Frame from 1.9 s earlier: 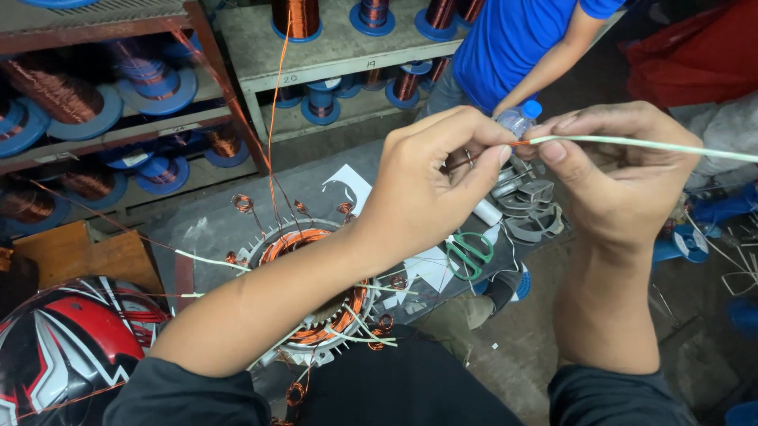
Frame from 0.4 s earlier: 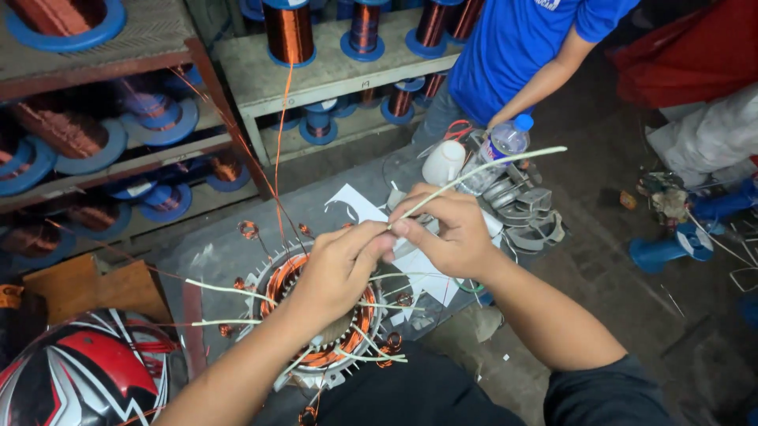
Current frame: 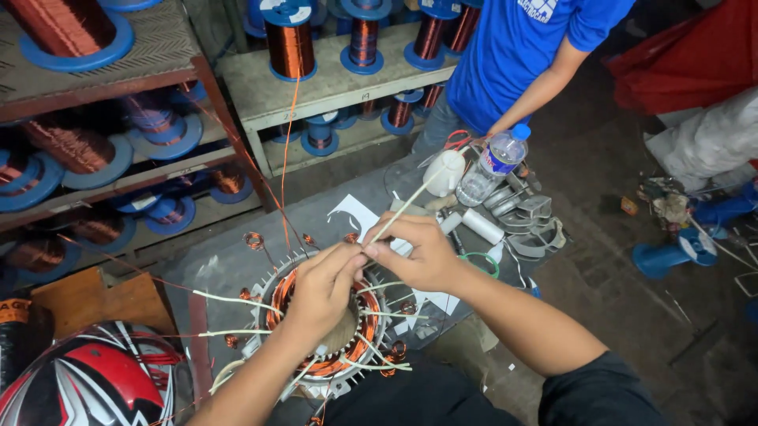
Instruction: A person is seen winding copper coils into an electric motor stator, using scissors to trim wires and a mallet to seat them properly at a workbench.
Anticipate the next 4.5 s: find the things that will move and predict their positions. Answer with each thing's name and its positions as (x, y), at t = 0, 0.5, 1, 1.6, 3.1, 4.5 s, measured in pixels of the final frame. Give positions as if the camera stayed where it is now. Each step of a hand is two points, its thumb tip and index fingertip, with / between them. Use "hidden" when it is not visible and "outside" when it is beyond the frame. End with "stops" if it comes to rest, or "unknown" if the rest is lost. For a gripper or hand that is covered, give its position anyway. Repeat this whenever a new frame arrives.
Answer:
cream insulation sleeve: (410, 201) (387, 209) (399, 225) (350, 247) (365, 281) (358, 240)
copper wire lead: (358, 250) (344, 259) (455, 175) (380, 176) (402, 259) (392, 205)
left hand: (360, 256)/(372, 254) (349, 268)/(355, 251) (366, 250)/(380, 237) (312, 289)/(322, 275) (302, 310)/(323, 291) (291, 281)/(294, 284)
right hand: (366, 241)/(362, 241) (355, 250)/(350, 240) (427, 189)/(407, 190) (381, 145)/(388, 165) (373, 271)/(362, 267) (410, 270)/(400, 252)

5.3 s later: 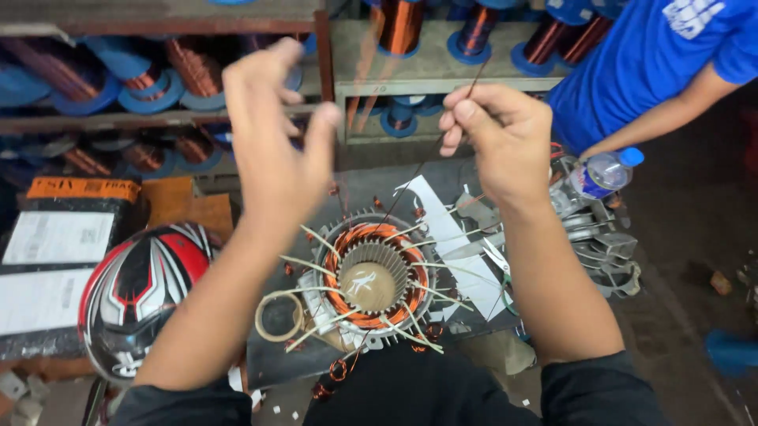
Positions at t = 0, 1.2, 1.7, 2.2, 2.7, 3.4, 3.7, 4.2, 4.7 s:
cream insulation sleeve: hidden hidden (750, 211) (662, 118) (637, 115) (534, 86) (523, 55) (434, 92) (433, 110)
copper wire lead: (456, 118) hidden (528, 138) (538, 151) (536, 151) (449, 173) (435, 185) (405, 198) (398, 216)
left hand: (336, 114)/(312, 66) (475, 123)/(473, 149) (547, 138)/(564, 135) (542, 151)/(553, 156) (544, 152)/(549, 154) (451, 180)/(453, 202) (422, 210)/(436, 212) (415, 197)/(416, 222) (394, 222)/(404, 227)
right hand: (456, 103)/(449, 102) (473, 300)/(474, 299) (705, 228)/outside (600, 131)/(628, 119) (571, 137)/(599, 128) (470, 155)/(473, 151) (462, 148)/(466, 136) (405, 182)/(406, 181) (397, 191)/(404, 192)

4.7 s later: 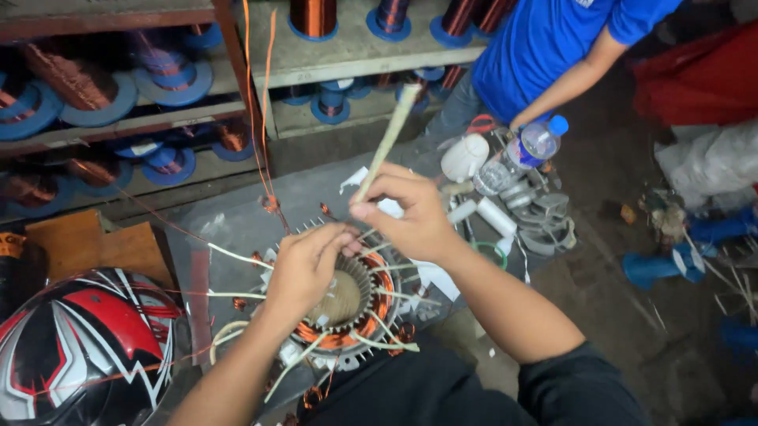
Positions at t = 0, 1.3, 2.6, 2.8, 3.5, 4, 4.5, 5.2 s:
cream insulation sleeve: (386, 142) (350, 202) (331, 205) (326, 217) stops
cream insulation sleeve: hidden hidden hidden hidden hidden (526, 239) (556, 238) (612, 186)
copper wire lead: (352, 225) (389, 119) (332, 142) hidden hidden hidden hidden hidden
copper wire lead: hidden hidden hidden hidden hidden (254, 178) (235, 170) (289, 103)
left hand: (349, 235)/(361, 238) (352, 224)/(354, 214) (324, 229)/(322, 193) (332, 223)/(318, 222) (304, 223)/(304, 206) (277, 217)/(254, 197) (290, 232)/(301, 235) (297, 100)/(316, 103)
right hand: (348, 206)/(356, 206) (363, 146)/(354, 120) (416, 118)/(426, 102) (497, 191)/(498, 197) (441, 279)/(435, 273) (509, 265)/(510, 263) (531, 262)/(533, 265) (561, 219)/(568, 223)

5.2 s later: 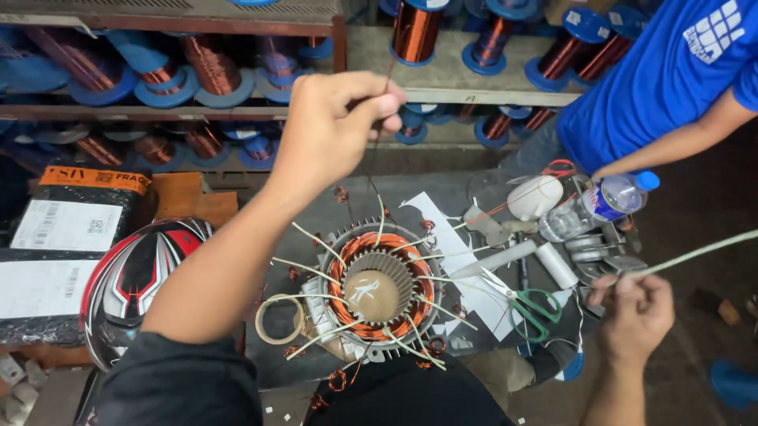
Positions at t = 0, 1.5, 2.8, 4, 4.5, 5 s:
cream insulation sleeve: (693, 254) (631, 16) (590, 55) (574, 61) (569, 63) (604, 69)
copper wire lead: (384, 101) (498, 121) (504, 111) (492, 118) stops
left hand: (391, 99)/(405, 105) (491, 128)/(508, 121) (499, 124)/(503, 135) (489, 125)/(508, 151) (483, 121)/(499, 154) (487, 120)/(502, 148)
right hand: (625, 276)/(633, 283) (597, 45)/(607, 30) (548, 69)/(574, 54) (534, 88)/(544, 63) (524, 91)/(543, 66) (524, 100)/(538, 85)

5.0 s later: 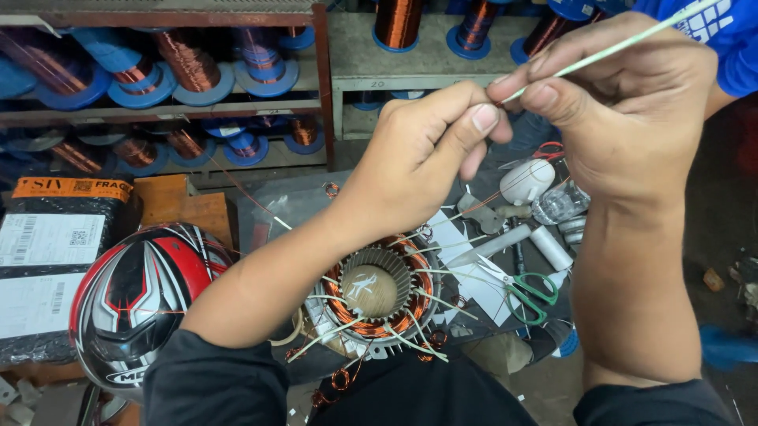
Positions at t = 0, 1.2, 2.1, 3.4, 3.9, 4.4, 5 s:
cream insulation sleeve: (606, 52) (565, 62) (431, 148) (363, 226) (355, 233) (326, 219) (338, 236)
copper wire lead: (493, 106) (427, 146) (369, 199) hidden hidden (267, 141) hidden
left hand: (488, 111)/(503, 140) (434, 155)/(442, 143) (371, 205)/(386, 213) (366, 239)/(366, 240) (364, 245)/(346, 253) (337, 218)/(300, 186) (323, 219)/(326, 217)
right hand: (523, 88)/(537, 71) (457, 118)/(462, 136) (375, 189)/(380, 203) unknown

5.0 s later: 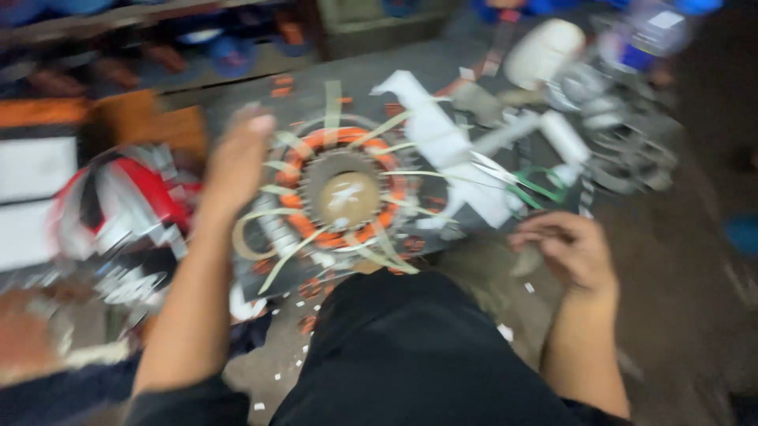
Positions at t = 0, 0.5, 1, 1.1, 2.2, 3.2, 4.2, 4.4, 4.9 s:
green-handled scissors: (527, 183) (527, 183) (517, 192) (515, 197) outside (473, 346) (468, 360) (439, 345) (461, 373)
copper wire lead: hidden hidden hidden hidden (442, 361) (412, 297) (401, 321) (400, 323) (401, 329)
left hand: (264, 122)/(276, 120) (309, 259)/(256, 213) (266, 307)/(269, 294) (263, 318)/(269, 306) outside (414, 304)/(411, 305) (405, 337)/(406, 335) (406, 349)/(408, 345) (402, 369)/(410, 359)
right hand: (544, 244)/(527, 226) (532, 210)/(539, 199) (518, 202)/(534, 182) (521, 203)/(536, 185) (484, 423)/(492, 397) (434, 312)/(431, 301) (424, 324)/(420, 315) (394, 321)/(389, 311) (433, 332)/(431, 334)

